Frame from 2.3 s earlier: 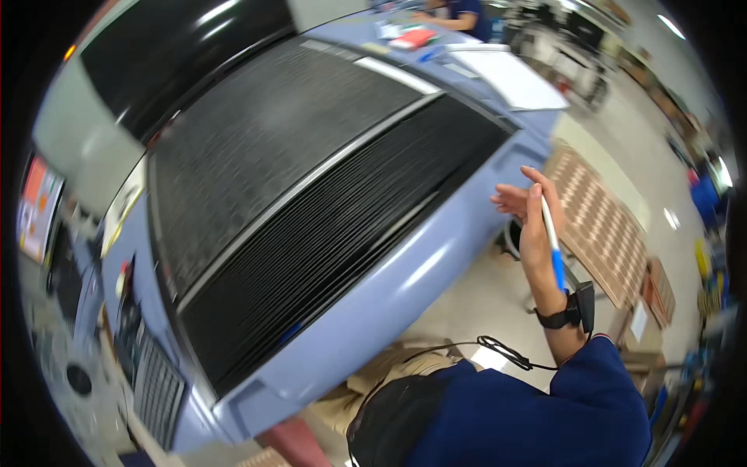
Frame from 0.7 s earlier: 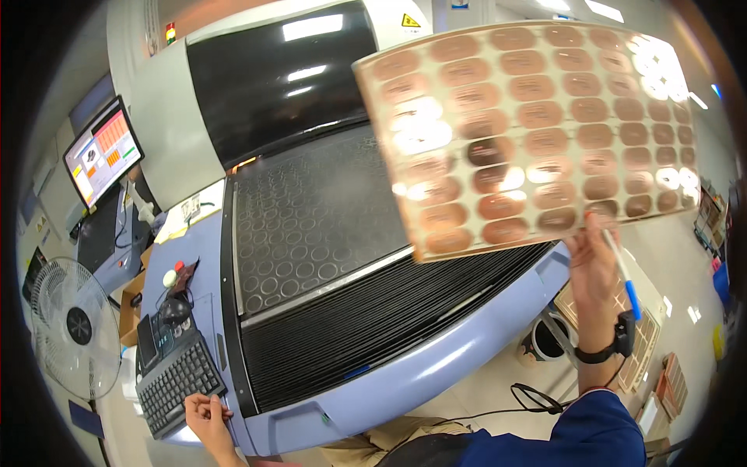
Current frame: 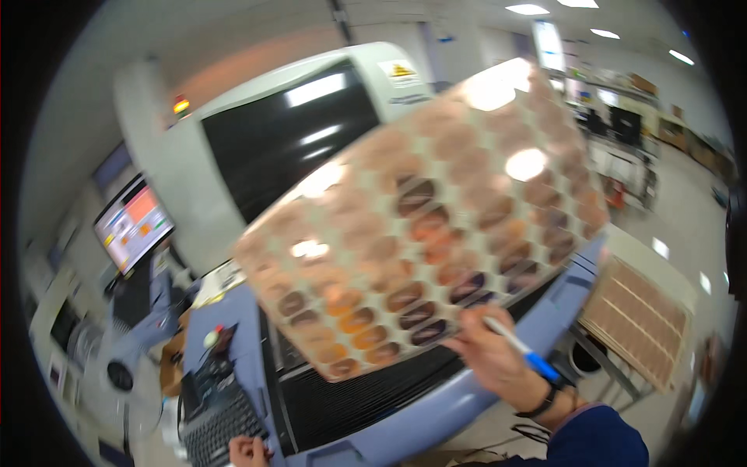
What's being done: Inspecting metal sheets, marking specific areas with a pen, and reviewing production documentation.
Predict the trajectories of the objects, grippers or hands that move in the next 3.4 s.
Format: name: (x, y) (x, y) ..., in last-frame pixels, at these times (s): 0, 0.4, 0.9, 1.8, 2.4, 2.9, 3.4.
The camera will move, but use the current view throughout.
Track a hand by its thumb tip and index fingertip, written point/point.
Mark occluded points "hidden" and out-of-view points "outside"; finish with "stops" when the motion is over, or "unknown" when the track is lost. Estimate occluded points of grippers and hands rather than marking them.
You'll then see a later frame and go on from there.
copper sheet with oval pattern: (430, 222) (406, 277) (330, 252) (346, 307) stops
white marker pen with blue cap: (522, 349) (545, 342) (443, 221) (393, 345) (438, 302) (456, 304) (459, 301)
left hand: (257, 439)/(251, 438) (264, 434)/(260, 437) (265, 430)/(262, 434) (258, 434)/(255, 439) (317, 379)/(294, 365) (309, 376)/(293, 367) (311, 375)/(297, 367)
right hand: (469, 314)/(466, 319) (501, 320)/(499, 307) (407, 189)/(409, 178) (379, 346)/(377, 327) (427, 302)/(431, 284) (447, 299)/(449, 280) (451, 296)/(451, 276)

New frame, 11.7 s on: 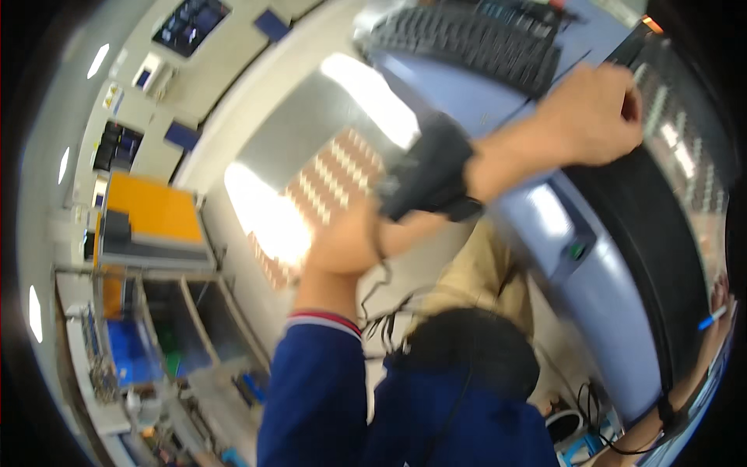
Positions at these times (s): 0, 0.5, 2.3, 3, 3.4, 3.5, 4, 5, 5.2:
white marker pen with blue cap: hidden (685, 274) (670, 262) (654, 226) (662, 224) (669, 220) (668, 226) (664, 226) (664, 216)
left hand: (636, 142)/(618, 119) (629, 153)/(622, 128) (619, 153)/(614, 124) (448, 66)/(427, 53) (474, 100)/(463, 81) (538, 125)/(519, 99) (576, 138)/(560, 113) (575, 131)/(563, 111) (577, 127)/(564, 108)

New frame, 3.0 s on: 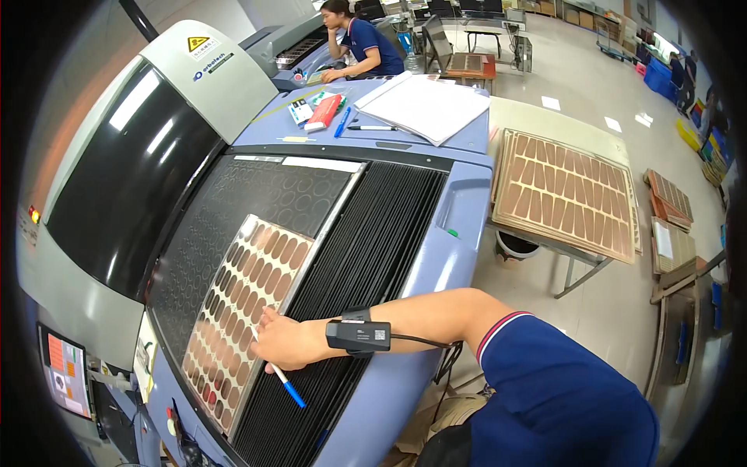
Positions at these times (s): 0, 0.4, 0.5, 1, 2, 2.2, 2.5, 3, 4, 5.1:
white marker pen with blue cap: (279, 370) (272, 370) (263, 374) (266, 384) (268, 390) (262, 387) (260, 389) (270, 393) (297, 370) (294, 313)
left hand: outside outside outside outside outside outside outside outside (239, 408)/(236, 411) (220, 407)/(219, 408)
right hand: (275, 375)/(271, 348) (259, 376)/(260, 355) (256, 376)/(262, 356) (256, 382)/(261, 365) (258, 383)/(262, 369) (261, 388)/(262, 374) (259, 389)/(261, 376) (265, 393)/(265, 378) (283, 369)/(263, 360) (271, 315)/(251, 312)

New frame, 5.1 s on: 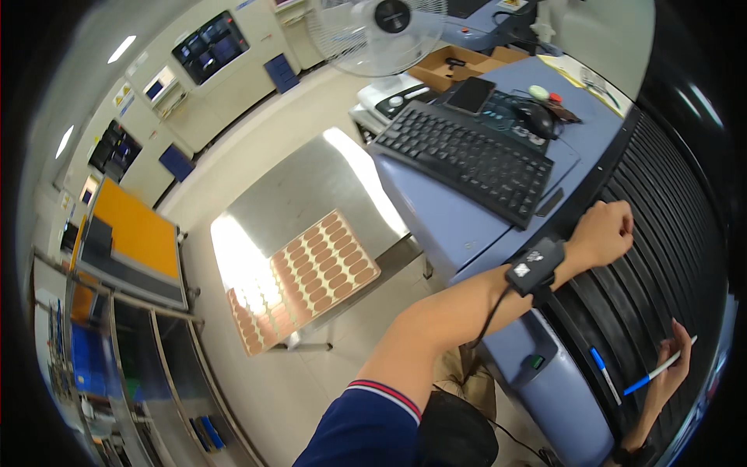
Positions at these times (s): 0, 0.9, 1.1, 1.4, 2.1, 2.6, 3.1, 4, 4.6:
copper sheet with oval pattern: hidden hidden hidden hidden (720, 219) (720, 219) (671, 273) (562, 294) (549, 289)
white marker pen with blue cap: (659, 368) (654, 370) (654, 369) (654, 353) (668, 364) (666, 347) (647, 359) (617, 435) (614, 439)
left hand: (623, 233)/(621, 228) (607, 230)/(601, 225) (605, 224)/(600, 218) (592, 202)/(587, 197) (601, 210)/(594, 204) (602, 243)/(602, 207) (606, 262)/(604, 224) (464, 279)/(465, 239) (456, 274)/(460, 237)
right hand: (666, 341)/(676, 321) (655, 351)/(665, 336) (652, 351)/(665, 333) (653, 336)/(668, 316) (665, 347)/(677, 329) (663, 336)/(675, 322) (648, 339)/(661, 327) (610, 412)/(608, 410) (605, 417)/(604, 419)

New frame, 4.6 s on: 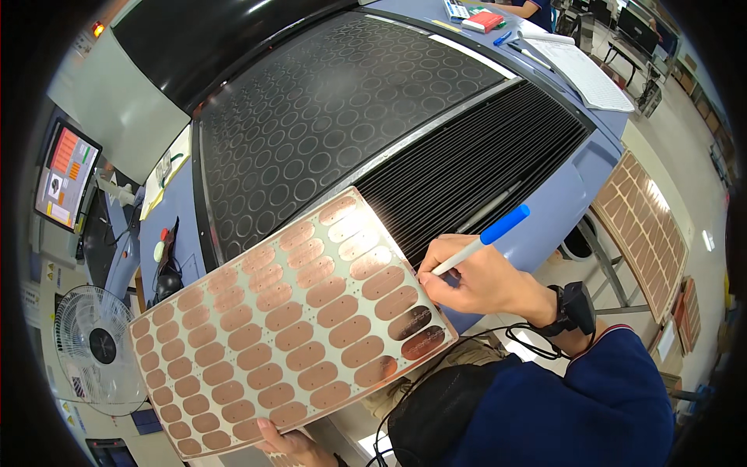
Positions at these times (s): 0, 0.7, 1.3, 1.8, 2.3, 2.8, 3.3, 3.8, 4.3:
copper sheet with oval pattern: (286, 329) (215, 466) outside outside (300, 455) hidden hidden hidden hidden
white marker pen with blue cap: (476, 244) (406, 316) (222, 338) (226, 345) (226, 345) (226, 345) hidden hidden hidden
left hand: (257, 423)/(240, 402) outside outside outside outside/(337, 466) (269, 424)/(246, 400) (295, 406)/(274, 388) (276, 398)/(261, 386) (265, 392)/(254, 382)
right hand: (428, 278)/(433, 276) (369, 294)/(343, 283) (231, 292)/(209, 282) (445, 183)/(417, 154) (536, 206)/(527, 176) (580, 217)/(573, 216) (543, 204)/(538, 205) (541, 213)/(538, 215) (544, 213)/(542, 215)

